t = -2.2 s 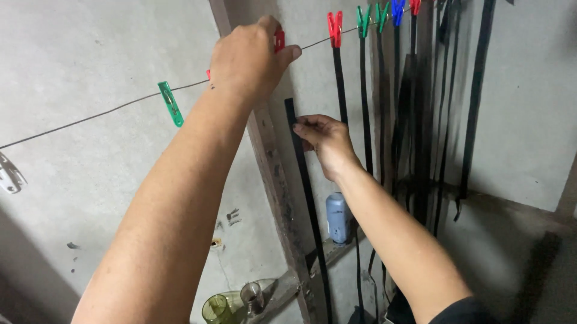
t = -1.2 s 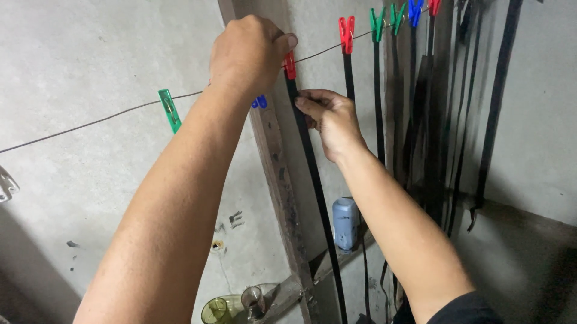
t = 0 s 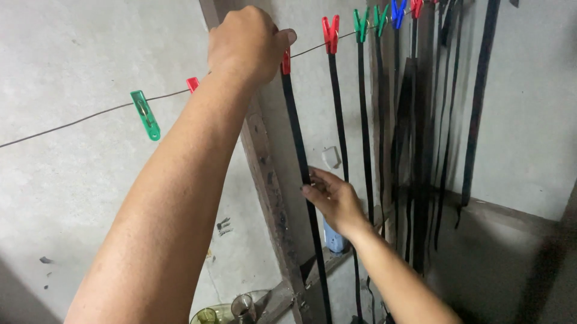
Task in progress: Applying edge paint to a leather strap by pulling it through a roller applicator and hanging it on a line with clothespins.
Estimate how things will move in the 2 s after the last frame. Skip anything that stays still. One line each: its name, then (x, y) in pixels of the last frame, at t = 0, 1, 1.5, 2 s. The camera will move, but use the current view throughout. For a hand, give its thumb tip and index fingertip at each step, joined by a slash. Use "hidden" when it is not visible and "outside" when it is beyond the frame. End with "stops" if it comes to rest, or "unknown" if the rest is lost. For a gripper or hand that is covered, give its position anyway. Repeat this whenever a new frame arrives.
black leather strap: (309, 198) (326, 198) (323, 201) (293, 204)
red clothespin: (286, 59) (300, 54) (292, 40) hidden
left hand: (290, 34)/(268, 59) (301, 25)/(281, 53) (308, 25)/(285, 27) (234, 141)/(209, 120)
right hand: (306, 192)/(310, 169) (335, 245)/(331, 235) (329, 249)/(321, 240) (342, 259)/(339, 247)

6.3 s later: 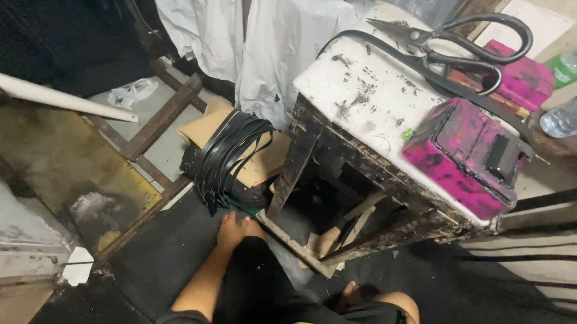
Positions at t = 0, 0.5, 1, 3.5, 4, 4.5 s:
black leather strap: hidden hidden (216, 151) (286, 211) (278, 257) (307, 287)
left hand: (249, 217)/(234, 213) (216, 155)/(206, 150) (210, 158)/(209, 160) (208, 127)/(210, 129) (241, 146)/(261, 154) (310, 180)/(321, 191)

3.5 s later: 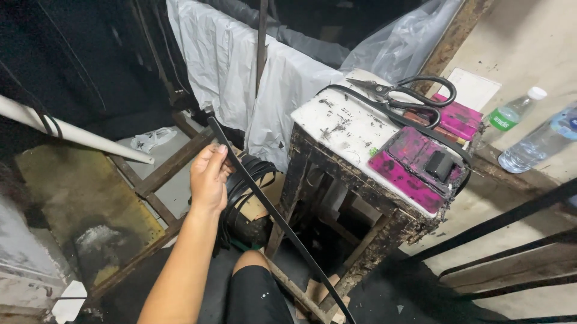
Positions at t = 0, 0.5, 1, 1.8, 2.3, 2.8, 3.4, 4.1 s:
black leather strap: (281, 222) (271, 249) (294, 273) (360, 315) (352, 199) (328, 86) (366, 42) (354, 53)
left hand: (223, 148)/(224, 150) (248, 156)/(263, 162) (298, 181)/(307, 192) (382, 267)/(385, 261) (290, 191)/(298, 190) (282, 92)/(281, 85) (322, 67)/(320, 61) (318, 69)/(320, 64)

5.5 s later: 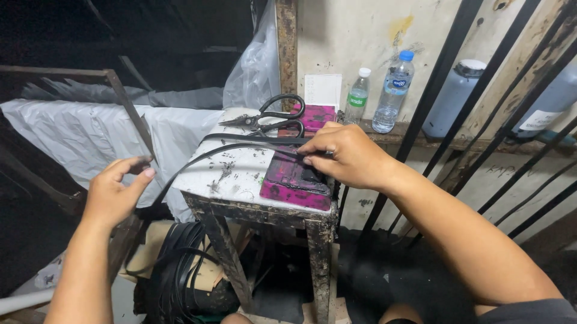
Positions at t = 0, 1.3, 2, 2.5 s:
black leather strap: (194, 162) (191, 167) (202, 163) (309, 161)
left hand: (150, 172)/(150, 161) (295, 162)/(299, 157) (300, 163)/(302, 157) (302, 165)/(302, 159)
right hand: (305, 161)/(297, 153) (331, 160)/(327, 159) (367, 165)/(366, 165) (414, 175)/(414, 175)

